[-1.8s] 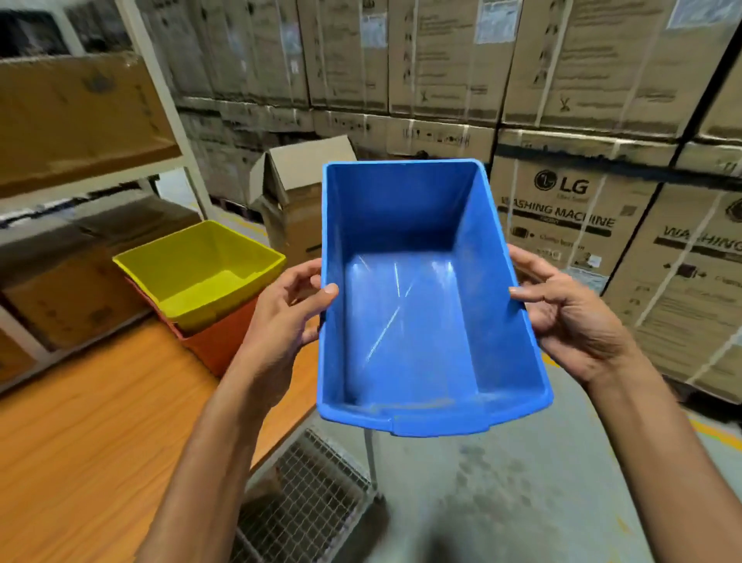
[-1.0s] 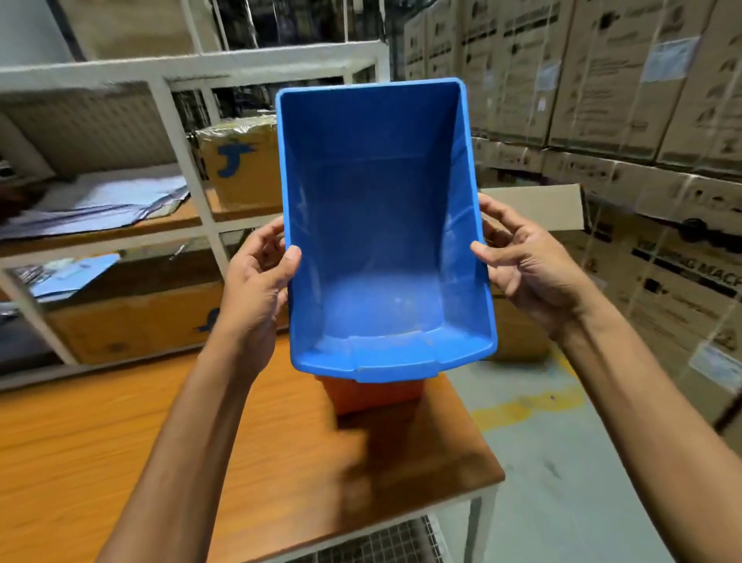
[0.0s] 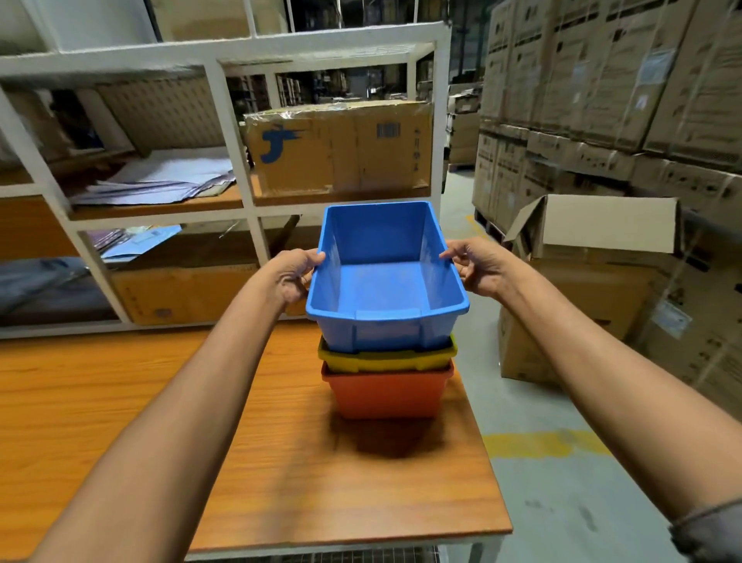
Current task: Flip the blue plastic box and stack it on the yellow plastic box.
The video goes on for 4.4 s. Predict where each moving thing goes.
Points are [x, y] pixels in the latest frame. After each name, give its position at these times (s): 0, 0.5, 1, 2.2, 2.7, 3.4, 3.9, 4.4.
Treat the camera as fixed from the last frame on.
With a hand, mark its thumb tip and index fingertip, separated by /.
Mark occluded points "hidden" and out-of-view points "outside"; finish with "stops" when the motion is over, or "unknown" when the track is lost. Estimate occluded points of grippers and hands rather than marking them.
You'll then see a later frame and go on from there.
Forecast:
blue plastic box: [385, 279] [388, 295] [387, 305] [373, 244] [379, 232] [379, 232] [408, 250] [422, 225]
left hand: [326, 259]/[333, 254] [331, 280]/[336, 277] [327, 298]/[328, 288] [307, 211]/[302, 190] [288, 185]/[284, 218] [306, 216]/[296, 211] [312, 211]/[307, 206] [298, 167]/[284, 180]
right hand: [441, 264]/[432, 249] [438, 282]/[439, 270] [435, 299]/[432, 288] [448, 221]/[442, 218] [443, 228]/[447, 225] [450, 229]/[461, 183] [419, 171]/[419, 159] [482, 156]/[487, 159]

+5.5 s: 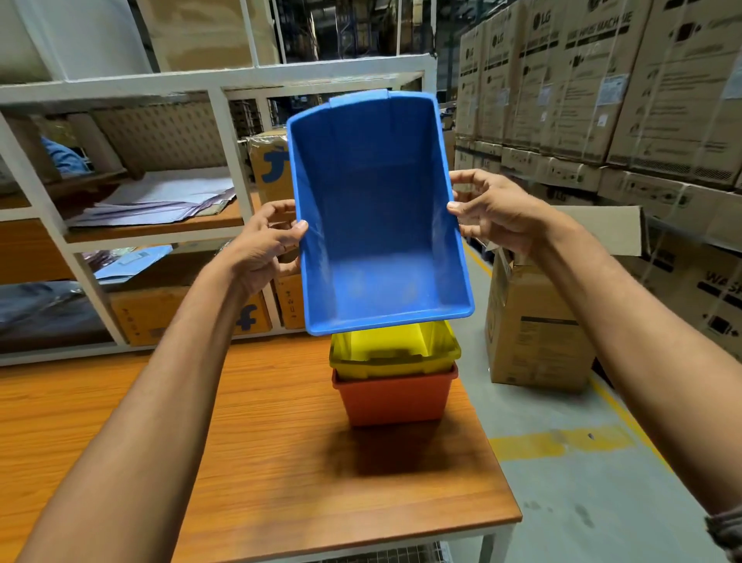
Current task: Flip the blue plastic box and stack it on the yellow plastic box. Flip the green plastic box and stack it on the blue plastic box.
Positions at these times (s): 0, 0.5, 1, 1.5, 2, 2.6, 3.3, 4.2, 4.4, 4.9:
blue plastic box: [378, 218] [381, 278] [388, 285] [388, 300] [388, 308] [389, 309] [387, 287] stops
left hand: [311, 229]/[305, 208] [324, 253]/[325, 249] [334, 258]/[331, 254] [336, 279]/[337, 275] [336, 294]/[333, 288] [337, 301]/[336, 295] [324, 291]/[313, 275] outside outside outside
right hand: [448, 213]/[438, 186] [436, 246]/[434, 235] [437, 253]/[439, 247] [438, 269]/[433, 269] [438, 284]/[434, 282] [437, 293]/[435, 291] [459, 280]/[454, 266] outside outside outside

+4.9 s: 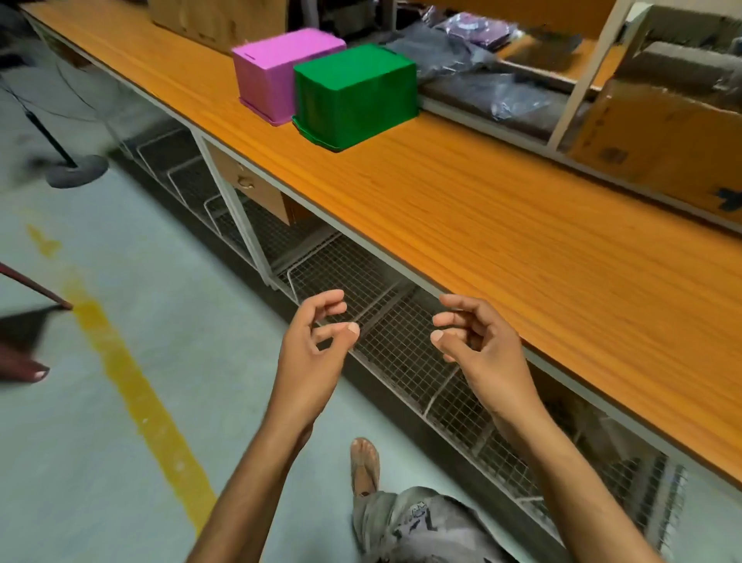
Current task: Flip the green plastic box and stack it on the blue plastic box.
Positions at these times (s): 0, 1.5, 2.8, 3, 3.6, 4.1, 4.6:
green plastic box: [355, 95] [355, 95] [364, 55] [361, 77] [366, 107] [361, 86] [352, 127]
left hand: [353, 325]/[345, 292] [275, 123]/[282, 108] [284, 34]/[282, 13] [292, 34]/[293, 25] [312, 37]/[310, 35] [317, 63]/[313, 67] [305, 49]/[309, 47]
right hand: [436, 333]/[441, 301] [301, 125]/[307, 118] [313, 31]/[319, 22] outside [346, 52]/outside [305, 85]/[315, 31] [338, 76]/[349, 65]

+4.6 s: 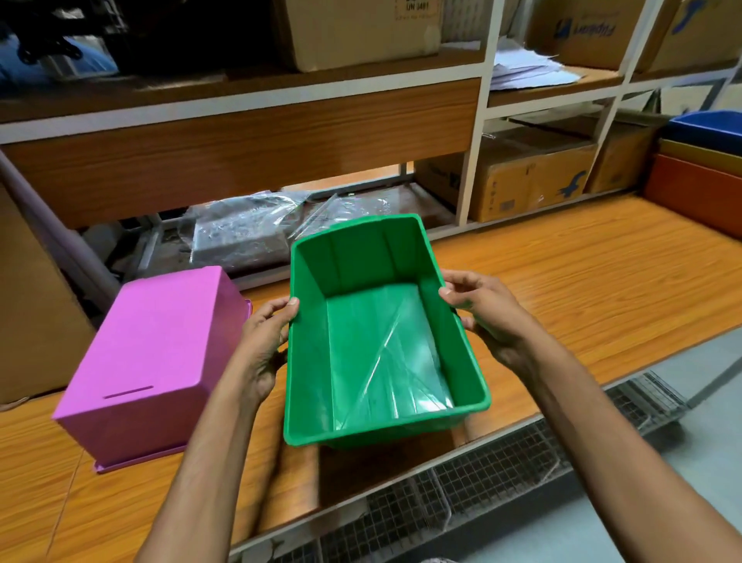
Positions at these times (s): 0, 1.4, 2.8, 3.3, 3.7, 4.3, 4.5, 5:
green plastic box: [377, 334] [458, 424] outside outside outside outside outside outside
left hand: [301, 305]/[304, 300] [378, 340]/[385, 354] outside outside outside outside outside outside
right hand: [439, 297]/[428, 278] [535, 360]/[530, 378] outside outside outside outside outside outside

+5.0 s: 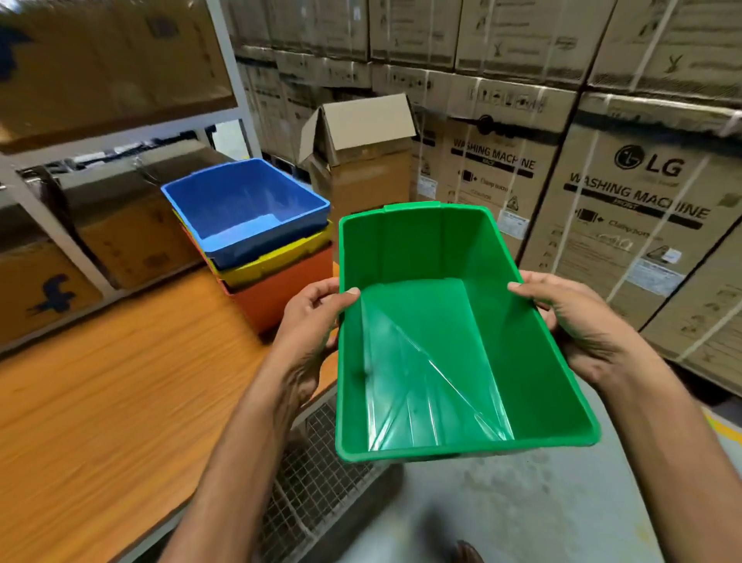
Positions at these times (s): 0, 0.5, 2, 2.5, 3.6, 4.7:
green plastic box: [446, 334] [451, 211] [216, 90] [233, 137] [241, 184] [228, 127]
left hand: [357, 293]/[352, 284] [373, 206]/[355, 183] [140, 115]/[129, 82] [167, 143]/[159, 133] [183, 193]/[177, 188] [163, 118]/[152, 102]
right hand: [506, 293]/[497, 282] [510, 178]/[505, 156] [287, 96]/[272, 72] [289, 118]/[274, 108] [283, 159]/[277, 158] [280, 103]/[277, 100]

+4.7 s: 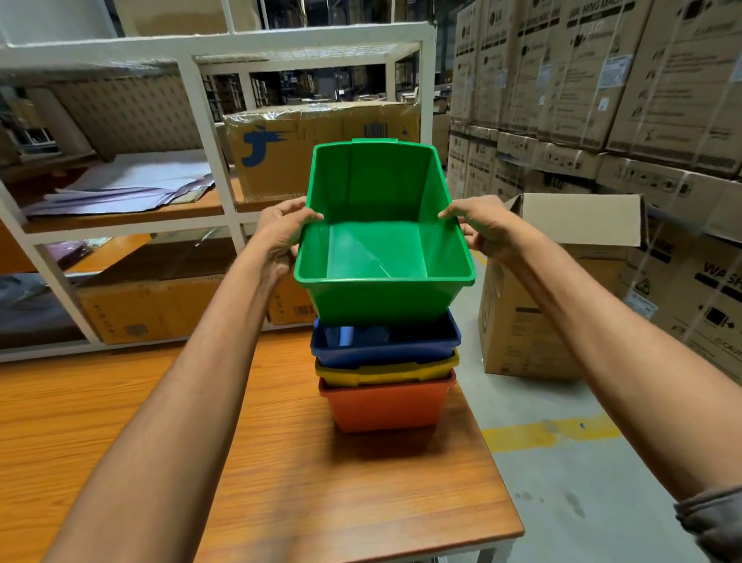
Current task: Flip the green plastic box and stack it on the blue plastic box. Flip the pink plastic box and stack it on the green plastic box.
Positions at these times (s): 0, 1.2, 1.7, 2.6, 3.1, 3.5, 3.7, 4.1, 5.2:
green plastic box: [380, 232] [388, 215] [429, 230] [388, 188] [377, 216] [378, 266] [377, 278] [381, 287] [377, 306]
left hand: [322, 218]/[321, 202] [319, 219]/[317, 212] [319, 217]/[319, 204] [308, 207]/[305, 193] [297, 207]/[305, 202] [316, 247]/[320, 253] [320, 264]/[322, 268] [321, 275]/[324, 279] [213, 496]/[189, 467]
right hand: [444, 216]/[442, 212] [440, 209]/[475, 192] [417, 172]/[405, 123] [455, 177]/[443, 133] [441, 185]/[433, 173] [433, 231]/[433, 228] [432, 253]/[431, 248] [435, 268]/[434, 262] [283, 473]/[274, 439]

